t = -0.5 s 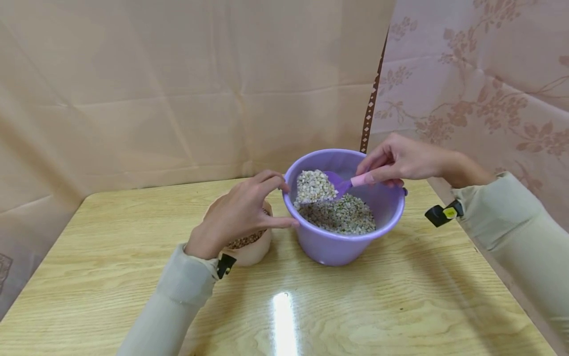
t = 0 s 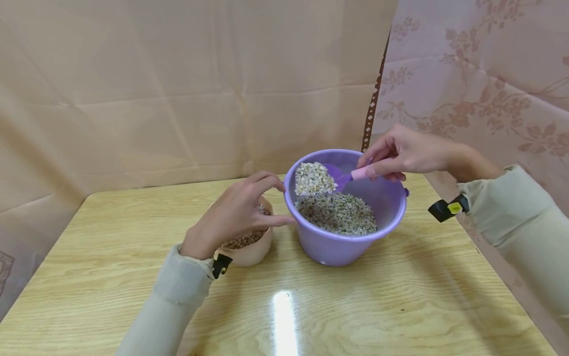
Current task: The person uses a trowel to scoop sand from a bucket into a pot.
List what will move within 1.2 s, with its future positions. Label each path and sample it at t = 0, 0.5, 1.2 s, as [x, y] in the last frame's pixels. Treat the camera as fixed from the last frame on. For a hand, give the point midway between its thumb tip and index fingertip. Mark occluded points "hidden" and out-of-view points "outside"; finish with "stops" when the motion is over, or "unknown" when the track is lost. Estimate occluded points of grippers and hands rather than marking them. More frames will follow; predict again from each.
purple trowel with pink handle: [340, 178] [339, 171] [331, 168]
left hand: [290, 209] [273, 208] [254, 211]
right hand: [364, 176] [363, 170] [357, 165]

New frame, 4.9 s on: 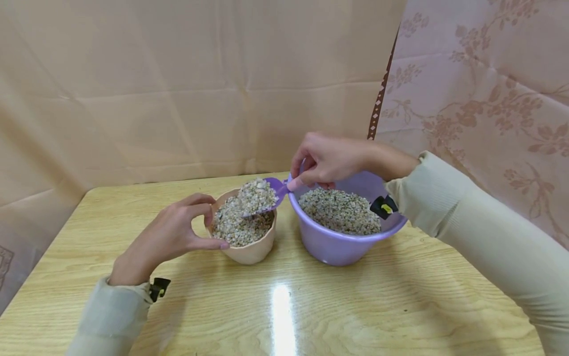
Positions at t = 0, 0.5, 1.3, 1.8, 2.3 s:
right hand: [294, 190] [293, 188] [289, 183] [290, 178] [292, 177]

